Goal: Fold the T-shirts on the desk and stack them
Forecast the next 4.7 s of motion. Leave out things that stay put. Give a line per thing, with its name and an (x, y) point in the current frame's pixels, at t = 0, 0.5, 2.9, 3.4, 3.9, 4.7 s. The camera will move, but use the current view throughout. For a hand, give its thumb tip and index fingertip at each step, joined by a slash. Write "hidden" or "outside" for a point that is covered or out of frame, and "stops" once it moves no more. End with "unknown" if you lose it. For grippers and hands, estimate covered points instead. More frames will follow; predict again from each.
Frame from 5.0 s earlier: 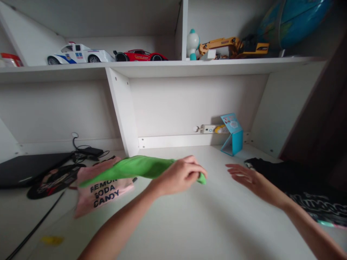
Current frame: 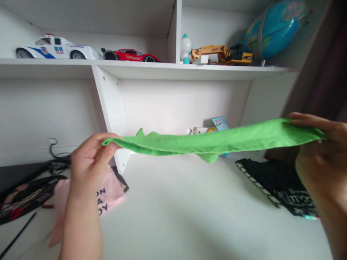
green T-shirt: (206, 143) (198, 202) (206, 202) (206, 204) (202, 200) (195, 204)
left hand: (116, 139)/(116, 136) (177, 192)/(184, 183) (179, 152)/(178, 151) (173, 158)/(175, 155) (176, 164)/(174, 158) (178, 164)/(176, 157)
right hand: (305, 144)/(289, 122) (264, 208)/(256, 202) unknown

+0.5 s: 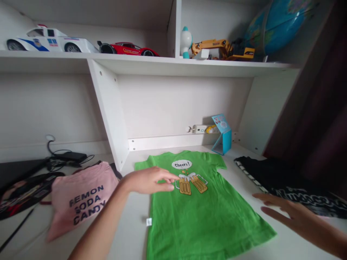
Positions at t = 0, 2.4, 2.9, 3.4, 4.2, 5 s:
green T-shirt: (196, 199) (204, 199) (204, 200) (200, 197) (194, 201) (199, 200)
left hand: (175, 189)/(182, 180) (178, 149)/(177, 148) (173, 155)/(174, 153) (175, 162)/(173, 155) (177, 161)/(175, 154) (181, 170)/(176, 159)

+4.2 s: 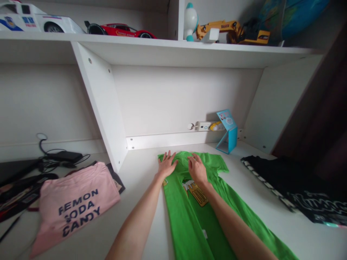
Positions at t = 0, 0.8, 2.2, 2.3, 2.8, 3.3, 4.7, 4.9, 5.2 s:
green T-shirt: (198, 206) (204, 204) (196, 214) (196, 211) (194, 201) (188, 195) hidden (212, 219) (200, 204)
left hand: (178, 161)/(176, 153) (183, 170)/(178, 158) (167, 157)/(168, 154) (165, 157)/(166, 155) (183, 166)/(179, 160) (174, 162)/(171, 157) unknown
right hand: (190, 162)/(188, 158) (217, 163)/(220, 164) (241, 253)/outside (238, 256)/outside (186, 164)/(182, 161) (183, 159)/(185, 154) unknown

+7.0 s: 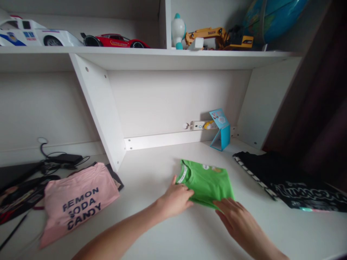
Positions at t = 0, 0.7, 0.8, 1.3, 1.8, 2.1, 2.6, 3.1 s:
green T-shirt: (205, 183) (214, 214) (211, 210) (214, 221) (252, 225) (313, 191) (303, 184) (297, 179)
left hand: (193, 205)/(194, 199) (182, 173)/(182, 173) (179, 174)/(178, 172) (187, 201)/(183, 179) (210, 209)/(214, 195) (262, 182)/(263, 173) (260, 185)/(254, 174) (153, 169)/(154, 172)
right hand: (216, 212)/(210, 208) (219, 173)/(218, 172) (218, 172)/(217, 169) (227, 202)/(232, 204) (261, 210)/(250, 201) (311, 182)/(301, 171) unknown

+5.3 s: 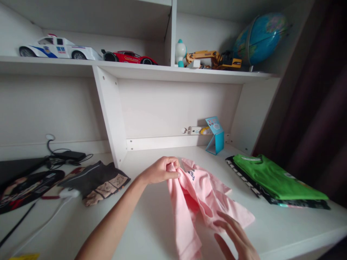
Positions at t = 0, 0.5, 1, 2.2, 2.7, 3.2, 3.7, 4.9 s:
pink T-shirt with lettering: (202, 199) (197, 192) (194, 185) (186, 194) (182, 193) (181, 196) (181, 195) (194, 193)
left hand: (180, 176)/(172, 172) (160, 174)/(167, 172) (146, 149)/(150, 149) (138, 164)/(139, 165) (168, 170)/(164, 163) (165, 170)/(161, 162) (138, 167)/(136, 165) (154, 142)/(154, 143)
right hand: (217, 237)/(214, 214) (238, 199)/(229, 187) (238, 145)/(233, 146) (209, 177)/(208, 171) (189, 183)/(190, 173) (195, 181)/(198, 172) (193, 184)/(193, 176) (185, 219)/(187, 225)

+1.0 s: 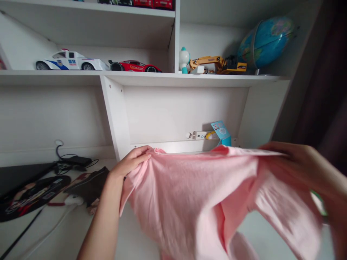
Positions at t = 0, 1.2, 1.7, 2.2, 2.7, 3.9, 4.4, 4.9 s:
pink T-shirt with lettering: (203, 199) (193, 204) (189, 203) (187, 206) (187, 206) (202, 205) stops
left hand: (151, 156)/(155, 156) (142, 171)/(143, 171) (173, 177)/(169, 170) (170, 177)/(166, 168) (143, 173)/(141, 171) (159, 148)/(158, 149) (177, 155)/(176, 155) (181, 176)/(181, 170)
right hand: (249, 152)/(244, 154) (218, 186)/(216, 179) (196, 193)/(197, 181) (203, 190)/(205, 180) (200, 194)/(200, 185) (193, 234)/(196, 241) unknown

